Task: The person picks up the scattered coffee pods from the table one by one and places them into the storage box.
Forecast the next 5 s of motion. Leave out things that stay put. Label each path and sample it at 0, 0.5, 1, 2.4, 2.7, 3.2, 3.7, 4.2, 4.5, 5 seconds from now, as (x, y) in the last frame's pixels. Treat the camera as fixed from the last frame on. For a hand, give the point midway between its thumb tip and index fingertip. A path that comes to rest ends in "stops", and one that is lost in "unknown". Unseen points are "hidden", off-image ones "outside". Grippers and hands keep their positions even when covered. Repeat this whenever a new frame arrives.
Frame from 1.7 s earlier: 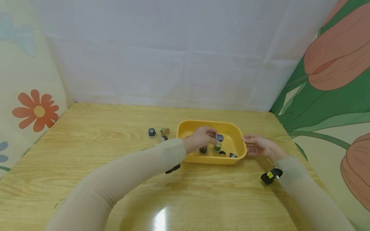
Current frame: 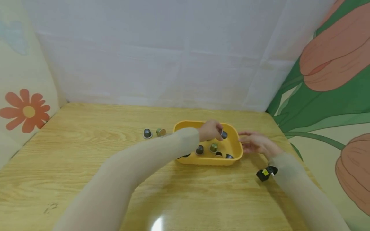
dark gray coffee pod: (224, 135) (227, 136) (227, 150) stops
left hand: (217, 134) (220, 137) (220, 133) (202, 129) (195, 129) (189, 132) (181, 132) (174, 130) (170, 130) (160, 126)

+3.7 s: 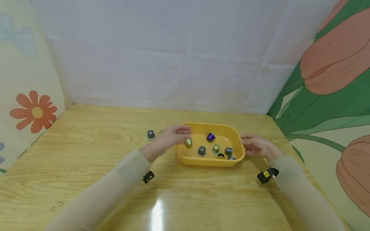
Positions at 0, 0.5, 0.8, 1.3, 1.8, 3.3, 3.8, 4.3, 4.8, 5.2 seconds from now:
left hand: (184, 133) (177, 131) (173, 131) (163, 127) (158, 128) (149, 130) (145, 130) (145, 132) (146, 133) (148, 133)

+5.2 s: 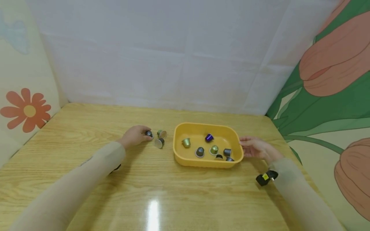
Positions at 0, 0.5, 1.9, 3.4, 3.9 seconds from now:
dark gray coffee pod: (149, 134) (149, 134) (161, 131) (180, 128) (186, 129)
left hand: (145, 133) (144, 133) (157, 130) (177, 129) (183, 130)

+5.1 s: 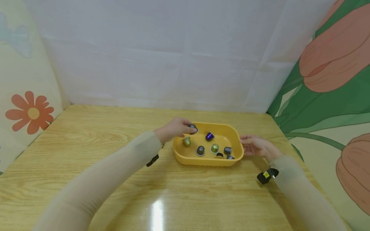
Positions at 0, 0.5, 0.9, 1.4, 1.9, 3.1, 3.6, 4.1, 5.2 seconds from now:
dark gray coffee pod: (193, 128) (195, 130) (201, 132) (204, 132) (208, 133) (219, 130) (223, 131) (223, 145) (223, 145)
left hand: (190, 130) (193, 130) (197, 132) (201, 132) (205, 132) (216, 132) (218, 134) (215, 130) (199, 127)

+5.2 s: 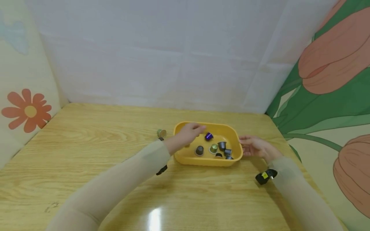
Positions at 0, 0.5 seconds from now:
left hand: (199, 127) (189, 126)

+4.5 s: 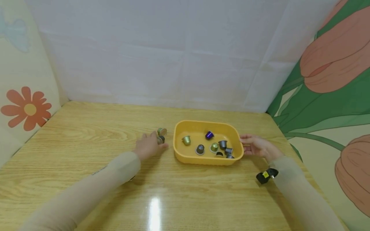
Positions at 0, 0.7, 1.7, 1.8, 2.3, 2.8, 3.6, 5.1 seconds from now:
dark gray coffee pod: (161, 139) (161, 139) (163, 137) (164, 137) (171, 137) (180, 139) (187, 140) (181, 149)
left hand: (155, 139) (155, 141) (157, 137) (158, 136) (167, 137) (175, 139) (182, 142) (178, 140)

